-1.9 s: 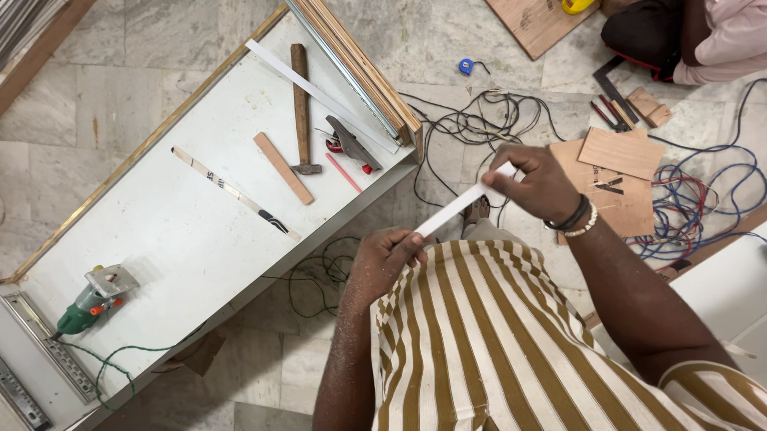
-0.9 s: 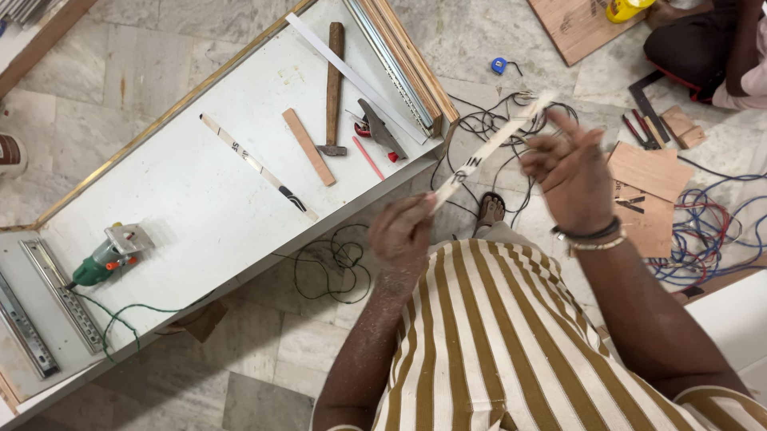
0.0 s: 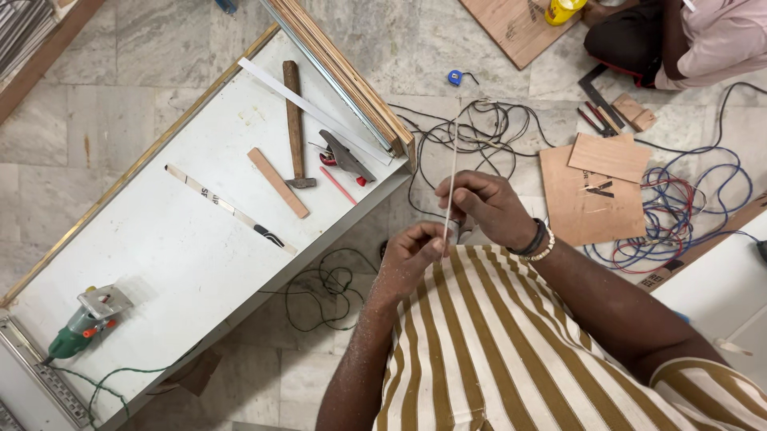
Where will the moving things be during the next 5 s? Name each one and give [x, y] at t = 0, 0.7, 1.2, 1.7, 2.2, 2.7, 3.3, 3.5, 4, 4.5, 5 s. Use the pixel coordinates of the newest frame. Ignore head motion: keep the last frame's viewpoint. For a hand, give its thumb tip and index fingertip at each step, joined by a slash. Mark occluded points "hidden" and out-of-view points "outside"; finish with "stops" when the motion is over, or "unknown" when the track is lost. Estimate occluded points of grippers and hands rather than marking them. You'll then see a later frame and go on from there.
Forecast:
white edge-banding strip printed IN: [453, 180] [474, 154] [483, 164] [466, 160] [453, 157] [440, 154] [416, 180] [425, 180] [429, 192] stops
left hand: [442, 241]/[445, 235] [441, 227]/[438, 227] [420, 223]/[418, 224] [431, 228]/[423, 230] [427, 218]/[424, 210] [423, 217]/[424, 217] [433, 221]/[429, 217] [436, 223]/[432, 220] stops
right hand: [454, 193]/[441, 195] [449, 199]/[445, 192] [493, 151]/[491, 152] [448, 209]/[435, 201] [441, 223]/[448, 225] [460, 188]/[460, 194] [440, 212]/[444, 209] [455, 194]/[458, 197] [442, 215]/[447, 214] [460, 190]/[461, 196] [446, 219]/[447, 214]

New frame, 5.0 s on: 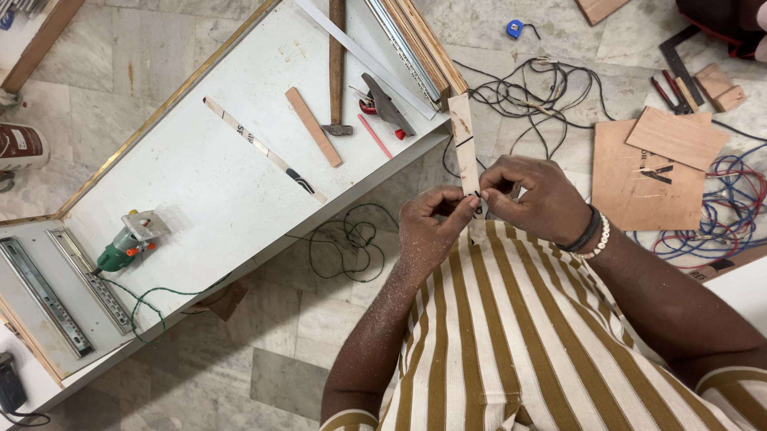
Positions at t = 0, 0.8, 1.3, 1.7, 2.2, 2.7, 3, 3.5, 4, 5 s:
white edge-banding strip printed IN: [467, 168] [471, 173] [472, 189] [479, 200] [490, 182] [484, 172] [489, 170] [464, 183] [480, 165] [488, 132]
left hand: [473, 200]/[468, 200] [473, 205]/[471, 205] [470, 193]/[467, 185] [476, 204]/[477, 201] [482, 196]/[483, 184] [478, 186]/[481, 170] [486, 190]/[482, 171] [476, 183]/[467, 168] [472, 179]/[468, 169] [477, 209]/[463, 165]
right hand: [485, 196]/[487, 190] [516, 158]/[517, 162] [480, 216]/[486, 210] [488, 199]/[500, 190] [511, 147]/[505, 146] [494, 163]/[500, 164] [500, 161]/[495, 160] [505, 153]/[509, 147] [484, 163]/[490, 165] [476, 156]/[478, 167]

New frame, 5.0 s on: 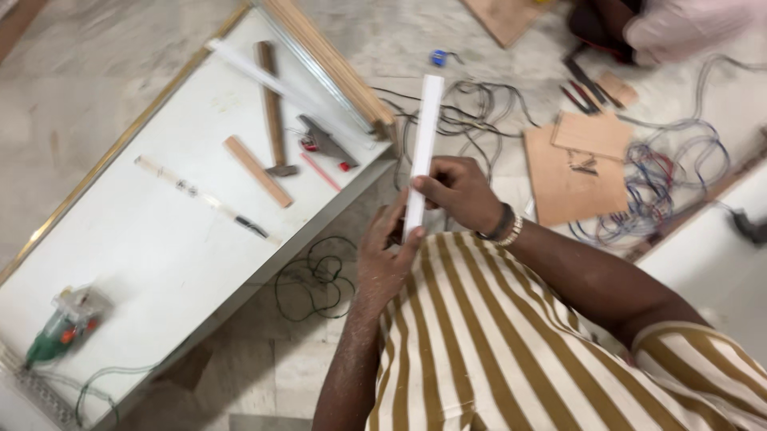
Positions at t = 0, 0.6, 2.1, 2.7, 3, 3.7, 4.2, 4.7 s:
white edge-banding strip printed IN: [423, 156] [434, 143] [408, 168] [460, 143] [460, 155] [423, 207] [429, 215] [464, 266]
left hand: [426, 229]/[406, 190] [427, 234]/[415, 214] [413, 185]/[422, 173] [410, 209]/[402, 194] [362, 215]/[372, 225] [379, 251]/[373, 249] [384, 250]/[373, 262] [413, 279]/[393, 280]
right hand: [416, 180]/[420, 189] [427, 181]/[433, 191] [430, 211]/[438, 225] [466, 140]/[457, 133] [460, 161]/[455, 148] [434, 200]/[439, 202] [432, 211]/[436, 214] [466, 268]/[463, 273]

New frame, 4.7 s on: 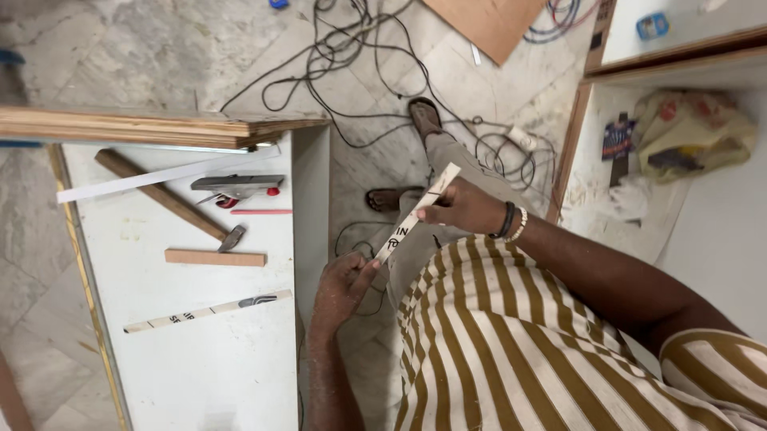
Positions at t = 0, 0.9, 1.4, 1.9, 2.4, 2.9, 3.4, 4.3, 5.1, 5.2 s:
white edge-banding strip printed IN: [417, 214] [457, 154] [417, 97] [423, 72] [425, 46] [424, 59] [422, 62] [398, 52] [385, 66] [374, 55]
white edge-banding strip printed LM: [476, 54] [476, 54] [476, 54] [460, 58] [444, 62] [425, 66] [427, 70] [426, 68] outside outside
left hand: [379, 262]/[364, 274] [464, 167]/[460, 177] [425, 98]/[424, 110] [429, 75]/[423, 86] [429, 50]/[422, 53] [428, 67]/[420, 64] [422, 71]/[416, 74] [401, 66]/[395, 66] [383, 73]/[374, 67] [373, 71]/[360, 63]
right hand: [419, 215]/[422, 219] [499, 133]/[502, 141] [476, 88]/[482, 84] unknown

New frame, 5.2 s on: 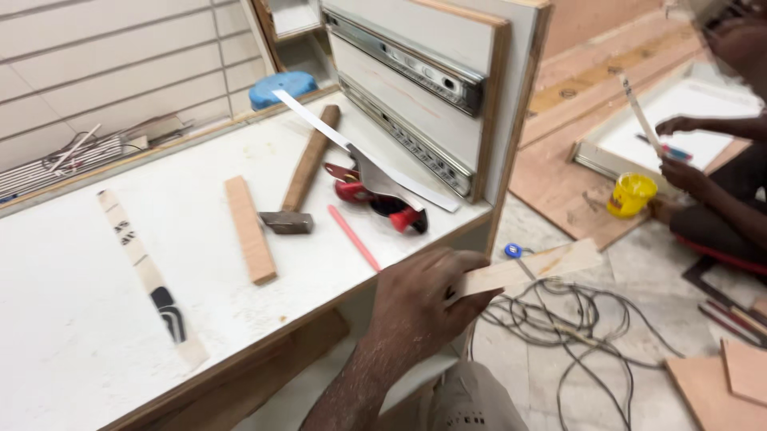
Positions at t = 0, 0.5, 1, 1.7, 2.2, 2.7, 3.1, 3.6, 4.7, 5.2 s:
white edge-banding strip printed IN: [515, 271] [556, 227] [582, 232] [564, 223] [564, 221] [496, 231] [594, 359] [552, 375] [566, 415] [511, 411]
white edge-banding strip printed LM: [493, 190] outside outside [428, 1] [434, 8] [561, 140] [641, 224] [611, 347] [573, 389] [551, 367]
left hand: [495, 299]/[479, 268] [486, 253]/[474, 236] [487, 252]/[475, 239] [488, 248]/[472, 238] [492, 250]/[475, 237] [472, 253]/[454, 232] [569, 354]/[560, 333] [591, 380]/[594, 391] [608, 424]/outside [577, 408]/[565, 422]
right hand: [664, 81]/[663, 70] outside outside [495, 8]/outside [512, 13]/[519, 1] unknown

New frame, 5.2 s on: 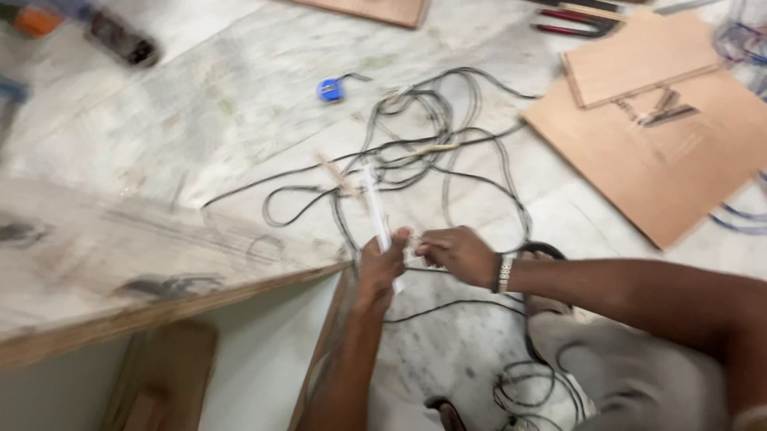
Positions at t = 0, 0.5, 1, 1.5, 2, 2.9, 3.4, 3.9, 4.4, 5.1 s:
white edge-banding strip printed IN: [380, 225] [443, 201] stops
white edge-banding strip printed LM: [366, 206] [439, 214] [507, 222] [513, 257] [514, 267] [528, 244] [497, 241] [504, 246] [520, 251] [514, 253]
blue and orange plastic packet: hidden outside outside outside outside [744, 212] [628, 152] [628, 204] [620, 295] [629, 301]
left hand: [402, 231]/[400, 247] [421, 234]/[422, 239] [493, 245]/[488, 248] [512, 271]/[503, 276] [513, 276]/[506, 282] [525, 256]/[519, 263] [496, 254]/[492, 263] [504, 257]/[499, 264] [516, 264]/[509, 273] [508, 269]/[497, 280]
right hand: [422, 251]/[426, 255] [399, 247]/[396, 243] [531, 219]/[523, 214] outside outside [744, 334]/[736, 317] [585, 259]/[582, 248] [613, 261]/[615, 265] [626, 330]/[628, 331] [658, 323]/[653, 321]

